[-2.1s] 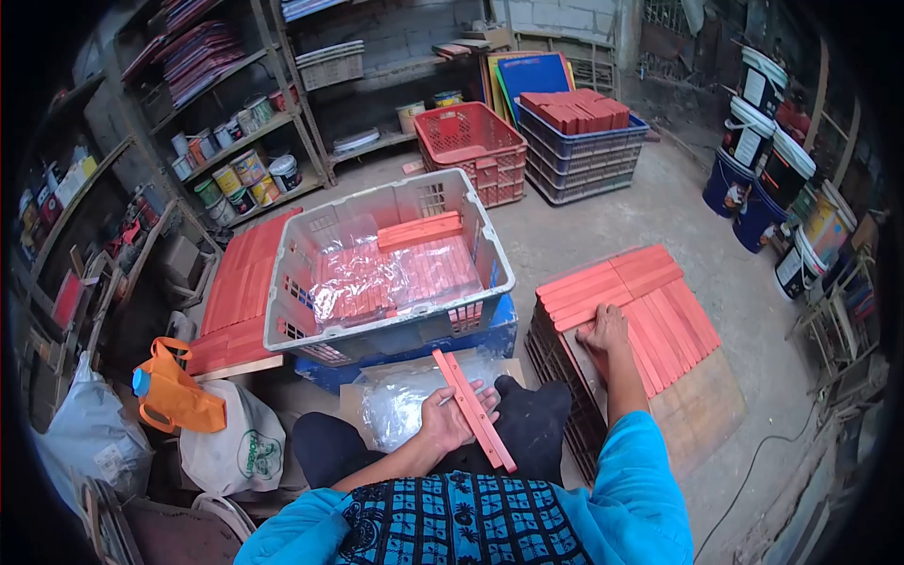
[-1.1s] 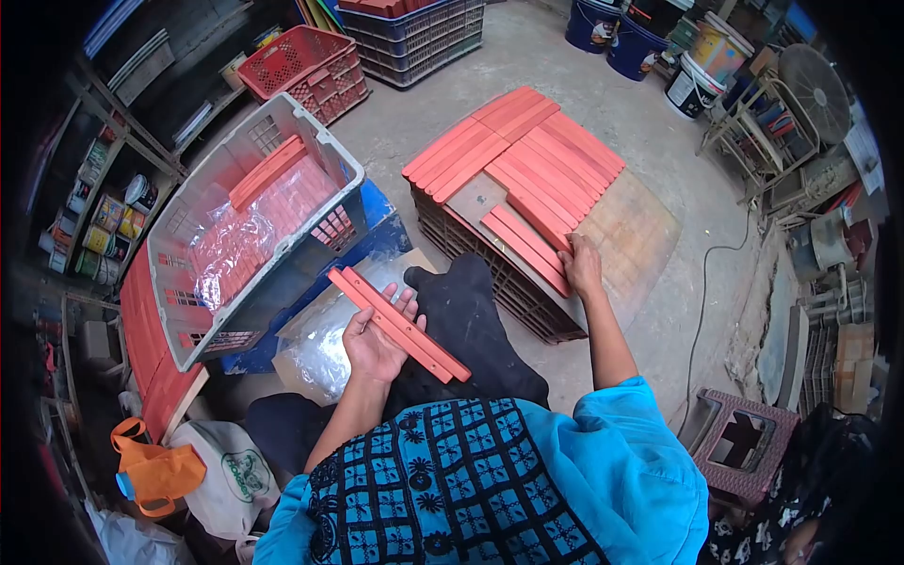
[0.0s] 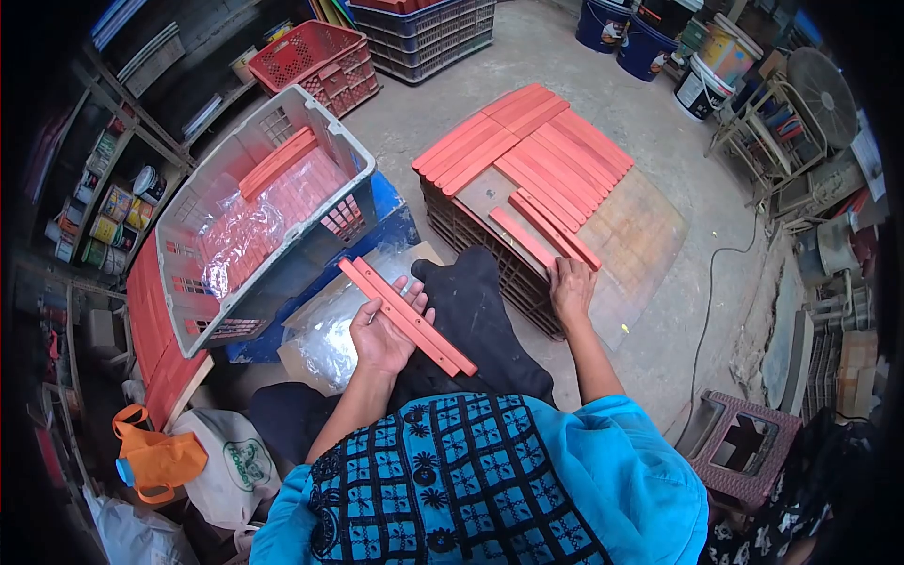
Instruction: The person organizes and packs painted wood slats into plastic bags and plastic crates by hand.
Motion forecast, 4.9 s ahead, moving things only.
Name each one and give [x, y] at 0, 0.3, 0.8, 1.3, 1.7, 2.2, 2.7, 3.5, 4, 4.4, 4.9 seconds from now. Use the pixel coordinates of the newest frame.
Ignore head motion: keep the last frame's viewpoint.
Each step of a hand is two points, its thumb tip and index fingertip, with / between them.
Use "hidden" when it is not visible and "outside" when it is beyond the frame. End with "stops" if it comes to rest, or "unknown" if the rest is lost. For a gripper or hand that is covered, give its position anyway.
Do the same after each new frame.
pair of red wooden slats: [408, 316] [409, 318] [440, 299] [516, 279] [536, 289] [521, 272] [519, 271] [551, 269] [568, 252] [562, 255] [562, 263]
small bunch of red wooden slats: [541, 234] [543, 225] [555, 230] [595, 260] [595, 260] [595, 260] [595, 260] [595, 260] [590, 248] [578, 243] [578, 251]
left hand: [378, 297]/[405, 279] [381, 298]/[407, 279] [418, 278]/[443, 262] [502, 258]/[522, 250] [523, 269]/[541, 260] [508, 261]/[531, 253] [513, 256]/[533, 251] [536, 284]/[560, 267] [514, 256]/[526, 256] [522, 263]/[531, 259] [521, 275]/[538, 268]
right hand: [553, 270]/[560, 263] [561, 264]/[570, 250] [565, 268]/[585, 248] [569, 288]/[580, 265] [547, 302]/[557, 273] [547, 280]/[542, 260] [530, 290]/[530, 267] [566, 284]/[562, 255] [579, 286]/[591, 265] [575, 286]/[601, 237] [578, 294]/[597, 248]

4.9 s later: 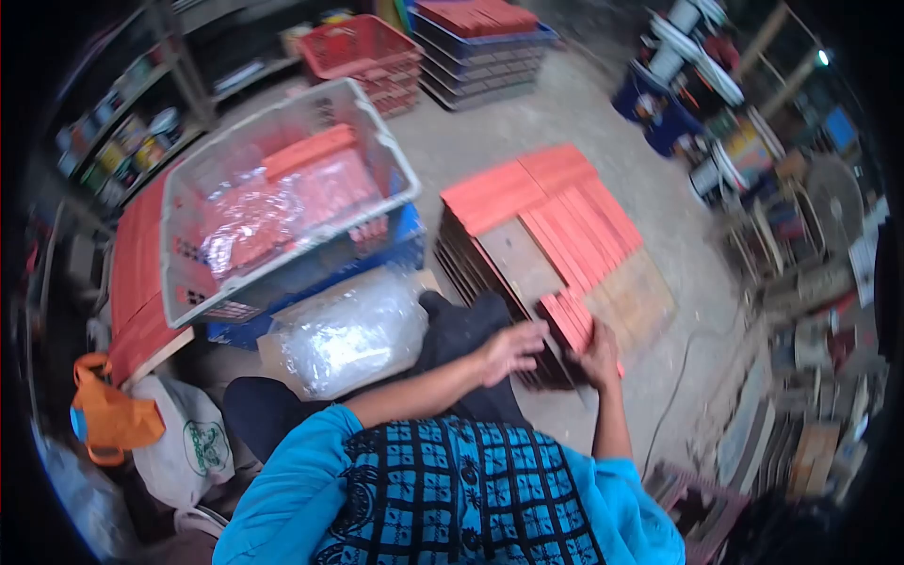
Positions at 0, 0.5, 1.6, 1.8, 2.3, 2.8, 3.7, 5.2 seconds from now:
pair of red wooden slats: [564, 325] [299, 156] [304, 188] [306, 188] [299, 190] [314, 180] stops
small bunch of red wooden slats: [581, 316] [288, 123] [298, 171] [301, 171] [296, 174] [311, 168] stops
plastic-wrapped pack of red slats: [249, 226] [249, 226] [249, 226] [249, 226] [246, 222] [229, 218] [232, 218] [256, 210]
left hand: [531, 331]/[544, 326] [308, 329]/[333, 321] [261, 225]/[255, 201] [264, 220]/[255, 194] [260, 235]/[249, 208] [198, 226]/[199, 232] [226, 254]/[223, 232] [480, 210]/[491, 213]
right hand: [572, 355]/[598, 317] [311, 163]/[284, 100] [336, 180]/[323, 150] [336, 182]/[322, 149] [306, 196]/[275, 176] [249, 266]/[226, 245] [234, 237]/[233, 234] [610, 216]/[625, 209]

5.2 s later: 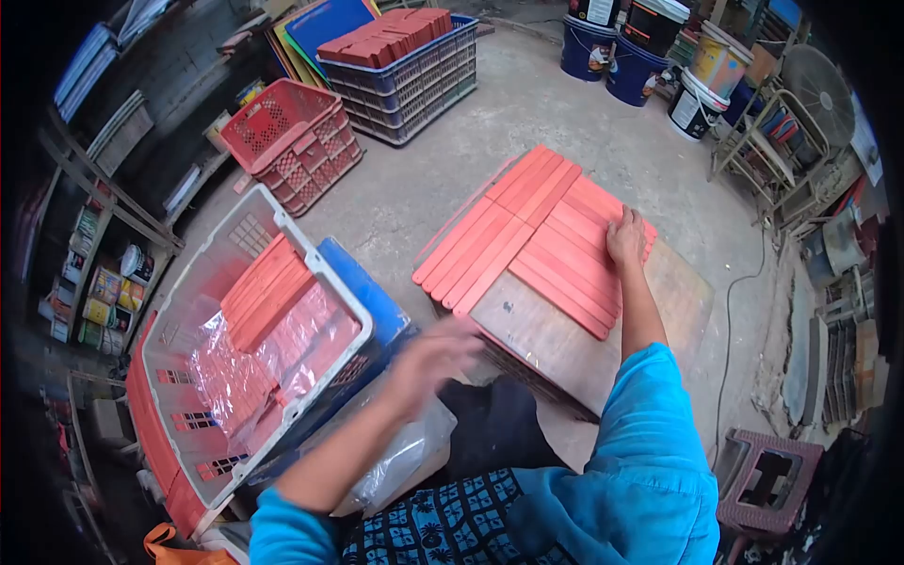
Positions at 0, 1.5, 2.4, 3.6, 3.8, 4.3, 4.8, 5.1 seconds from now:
red wooden slat: [558, 301] [592, 363] stops
red wooden slat: [564, 290] [564, 290] [586, 350] [596, 356] stops
red wooden slat: hidden [647, 346] [647, 346] [647, 346] [647, 346] [647, 346] [647, 346] [621, 348]
red wooden slat: hidden [605, 303] [605, 303] [603, 331] [603, 337] [603, 337] [603, 337] [599, 344]
red wooden slat: hidden [610, 293] [610, 293] [610, 293] [610, 293] [607, 323] [604, 328] [601, 336]
red wooden slat: hidden [612, 282] [612, 282] [612, 282] [612, 282] [612, 282] [608, 293] [609, 327]
left hand: [448, 339]/[466, 319] [530, 332]/[531, 332] [543, 317]/[534, 316] [552, 303]/[557, 305] [552, 291]/[549, 288] [554, 298]/[558, 298] [559, 266]/[557, 265] [564, 301]/[566, 296]
right hand: [612, 222]/[626, 206] [632, 386]/[643, 377] [650, 373]/[649, 363] [653, 355]/[656, 342] [660, 352]/[659, 342] [656, 344]/[658, 339] [657, 307]/[657, 300] [655, 346]/[656, 338]

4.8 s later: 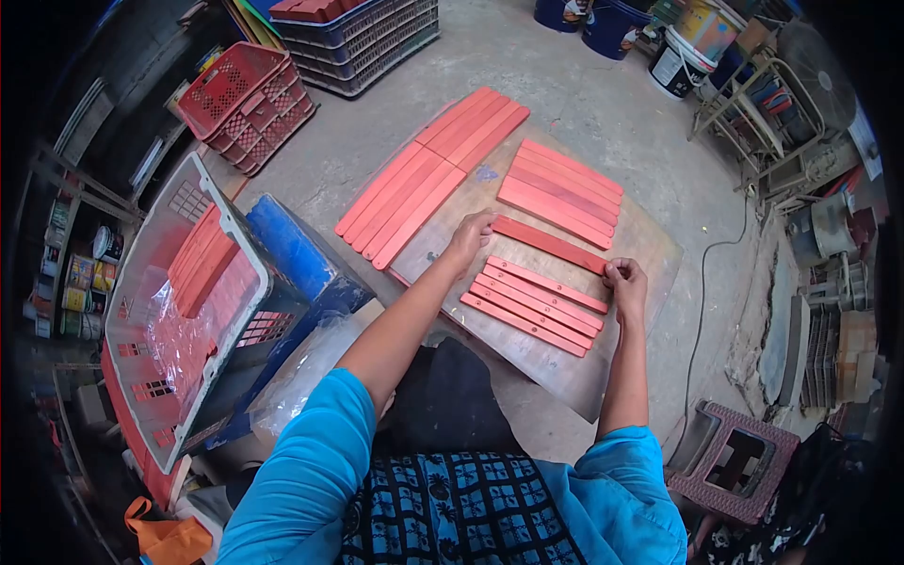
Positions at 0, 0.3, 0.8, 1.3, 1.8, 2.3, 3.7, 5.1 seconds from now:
red wooden slat: [524, 325] [524, 327] [502, 309] [167, 287] [214, 339] [234, 314] [252, 302] hidden
red wooden slat: [531, 315] [531, 318] [504, 303] [159, 280] [205, 333] [226, 309] [246, 295] hidden
red wooden slat: [537, 305] [528, 311] [455, 338] [99, 351] [171, 354] [199, 322] [239, 288] hidden
red wooden slat: [542, 295] [539, 301] [516, 286] [169, 238] [199, 316] [218, 295] [234, 283] hidden
red wooden slat: [548, 284] [544, 292] [525, 275] [185, 206] [200, 305] [217, 286] [229, 276] hidden
red wooden slat: [549, 244] [549, 282] [523, 272] [167, 208] [190, 305] [208, 284] [223, 271] hidden
red wooden slat: [554, 220] [554, 220] [554, 220] [554, 220] [554, 220] [554, 220] [554, 220] [546, 308]
left hand: [489, 213]/[492, 212] [495, 252]/[501, 247] [357, 362]/[362, 335] [278, 431]/[280, 406] [246, 459]/[244, 429] [243, 460]/[242, 430] [165, 296]/[188, 290] [490, 274]/[487, 263]
right hand: [610, 264]/[610, 256] [605, 307]/[607, 299] [529, 338]/[530, 264] [193, 323]/[139, 216] [209, 338]/[171, 314] [227, 319]/[186, 301] [476, 287]/[475, 260] [610, 293]/[628, 281]

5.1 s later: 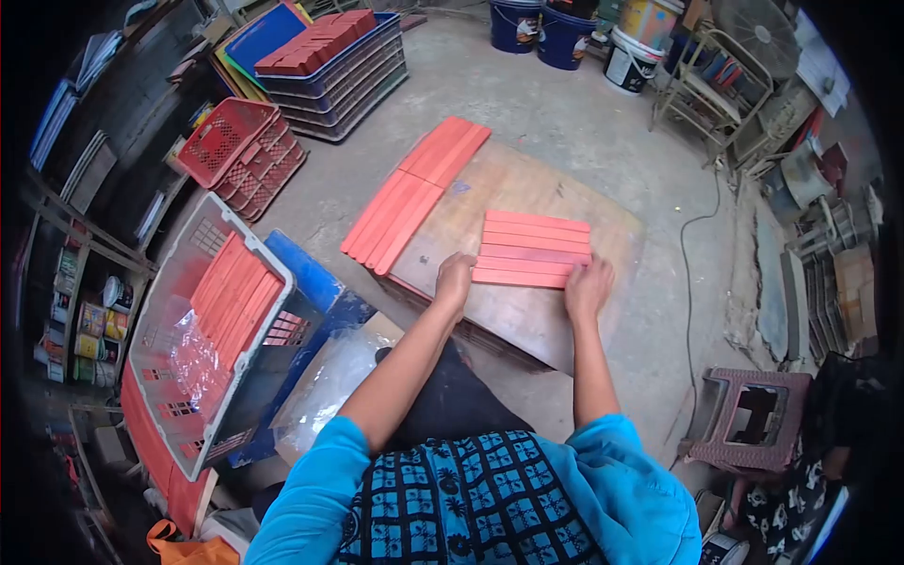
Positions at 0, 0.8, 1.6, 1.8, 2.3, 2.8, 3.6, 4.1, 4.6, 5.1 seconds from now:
red wooden slat: [520, 278] [528, 308] stops
red wooden slat: [528, 266] [532, 268] [527, 295] stops
red wooden slat: [535, 242] [535, 242] [535, 242] [535, 242] [535, 242] [535, 242] [535, 242] [531, 271] stops
red wooden slat: [537, 230] [537, 230] [537, 230] [537, 230] [537, 230] [537, 230] [537, 230] [537, 230] [535, 234] [525, 266]
left hand: [470, 258]/[468, 253] [472, 256]/[476, 259] [478, 270]/[472, 271] [474, 281]/[463, 278] [468, 275]/[468, 294] [476, 258]/[470, 253] [474, 247]/[471, 246] [464, 244]/[474, 259] [479, 215]/[479, 219] [460, 240]/[472, 249]
right hand: [577, 263]/[592, 251] [588, 280]/[591, 269] [579, 309]/[578, 294] [578, 305]/[581, 293] [581, 322]/[588, 309] [601, 279]/[607, 268] [599, 274]/[597, 264] [589, 276]/[588, 270] [588, 246]/[590, 233] [583, 246]/[581, 234]

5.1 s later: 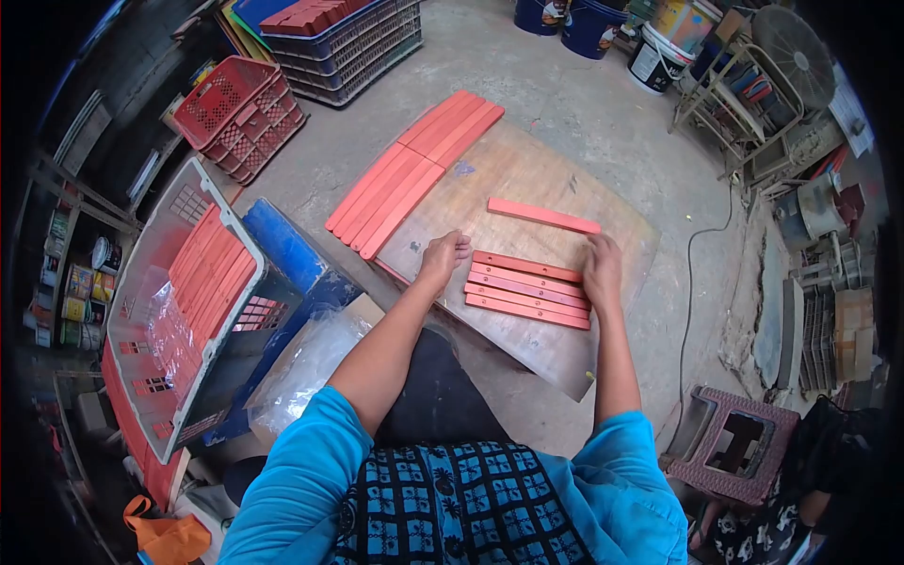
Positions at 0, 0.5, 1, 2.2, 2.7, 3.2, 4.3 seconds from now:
red wooden slat: [527, 312] [527, 312] [527, 312] [147, 321] [215, 345] [276, 457] [325, 482]
red wooden slat: [525, 299] [525, 299] [525, 299] [152, 307] [217, 334] [278, 436] [321, 463]
red wooden slat with dark stain: [528, 288] [528, 288] [528, 288] [146, 306] [209, 329] [266, 420] [310, 450]
red wooden slat: [528, 278] [528, 278] [528, 278] [137, 308] [196, 328] [243, 411] [290, 447]
red wooden slat: [527, 266] [517, 258] [521, 263] [134, 304] [189, 327] [225, 404] [276, 440]
red wooden slat: [544, 216] [530, 238] [524, 253] [125, 308] [178, 329] [209, 398] [260, 440]
left hand: [457, 229]/[469, 240] [426, 253]/[437, 252] [346, 313]/[362, 307] [259, 432]/[264, 408] [231, 435]/[234, 409] [237, 401]/[256, 391] [262, 421]/[278, 426]
right hand: [592, 251]/[592, 237] [544, 250]/[546, 233] [536, 270]/[532, 246] [160, 343]/[123, 285] [211, 340]/[185, 318] [250, 464]/[193, 396] [317, 478]/[265, 443]

